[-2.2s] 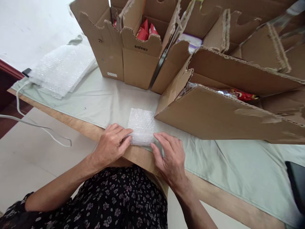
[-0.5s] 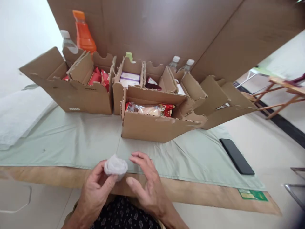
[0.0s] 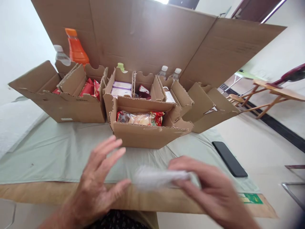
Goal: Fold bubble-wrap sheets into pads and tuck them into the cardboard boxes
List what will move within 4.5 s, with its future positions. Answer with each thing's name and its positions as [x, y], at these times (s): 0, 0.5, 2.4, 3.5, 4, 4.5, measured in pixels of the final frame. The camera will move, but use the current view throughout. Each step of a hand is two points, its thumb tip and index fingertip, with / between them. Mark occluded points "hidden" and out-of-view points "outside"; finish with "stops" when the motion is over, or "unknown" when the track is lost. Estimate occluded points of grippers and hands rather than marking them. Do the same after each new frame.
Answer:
bubble-wrap sheet folded into a pad: [160, 179] hidden [125, 149] [129, 150] hidden hidden
cardboard box with red snack bag: [144, 124] [145, 126] [93, 142] [102, 141] [142, 157] [208, 186]
left hand: [125, 169]/[127, 149] [123, 146]/[131, 143] [83, 166]/[74, 154] [82, 166]/[74, 153] unknown

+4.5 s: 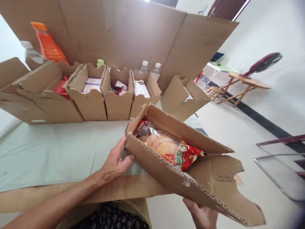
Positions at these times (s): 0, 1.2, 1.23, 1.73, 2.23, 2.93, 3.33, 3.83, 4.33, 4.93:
cardboard box with red snack bag: [179, 162] [197, 139] [196, 137] [182, 126] [172, 115] [167, 100] [167, 97] stops
cardboard box with white carton: [144, 95] [144, 95] [144, 95] [144, 95] [144, 95] [144, 95] [144, 95] [149, 110] [183, 163] [115, 118]
left hand: [132, 155]/[133, 138] [150, 141]/[147, 126] [150, 141]/[147, 126] [149, 144]/[148, 128] [149, 144]/[148, 129] [148, 144]/[149, 129] [149, 144]/[149, 129] [131, 134]/[126, 118] [141, 159]/[143, 139] [93, 135]/[88, 125]

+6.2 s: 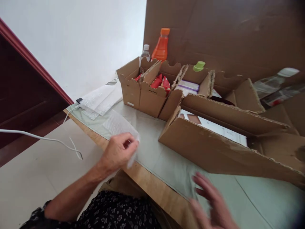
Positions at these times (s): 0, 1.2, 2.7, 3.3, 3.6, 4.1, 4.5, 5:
bubble-wrap sheet folded into a pad: [122, 129] [204, 195] [187, 201] [179, 217] [176, 210] [173, 202] [171, 198] outside
left hand: [137, 141]/[134, 148] [168, 176]/[177, 176] [159, 178]/[168, 180] [165, 181]/[177, 191] [162, 184]/[174, 193] [154, 189]/[168, 199] [151, 195]/[167, 206] [130, 203]/[155, 210]
right hand: [181, 197]/[187, 174] [254, 228]/[246, 217] outside/[224, 227] outside outside outside outside outside

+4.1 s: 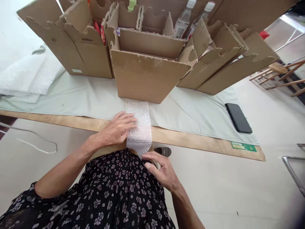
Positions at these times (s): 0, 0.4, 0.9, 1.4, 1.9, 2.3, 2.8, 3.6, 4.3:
bubble-wrap sheet folded into a pad: [139, 127] [138, 126] [133, 138] [136, 123] [134, 123] [133, 120] [133, 121] [127, 126] [135, 137]
left hand: [125, 128]/[137, 128] [124, 132]/[136, 132] [108, 143]/[125, 134] [124, 130]/[127, 124] [124, 139]/[128, 128] [124, 130]/[127, 125] [123, 130]/[125, 123] [123, 135]/[126, 127] [132, 137]/[136, 132]
right hand: [146, 163]/[141, 157] [143, 161]/[140, 153] [152, 162]/[136, 154] [152, 156]/[155, 140] [140, 142]/[134, 136] [143, 131]/[141, 122] [139, 131]/[135, 127] [135, 132]/[131, 126] [145, 141]/[144, 124]

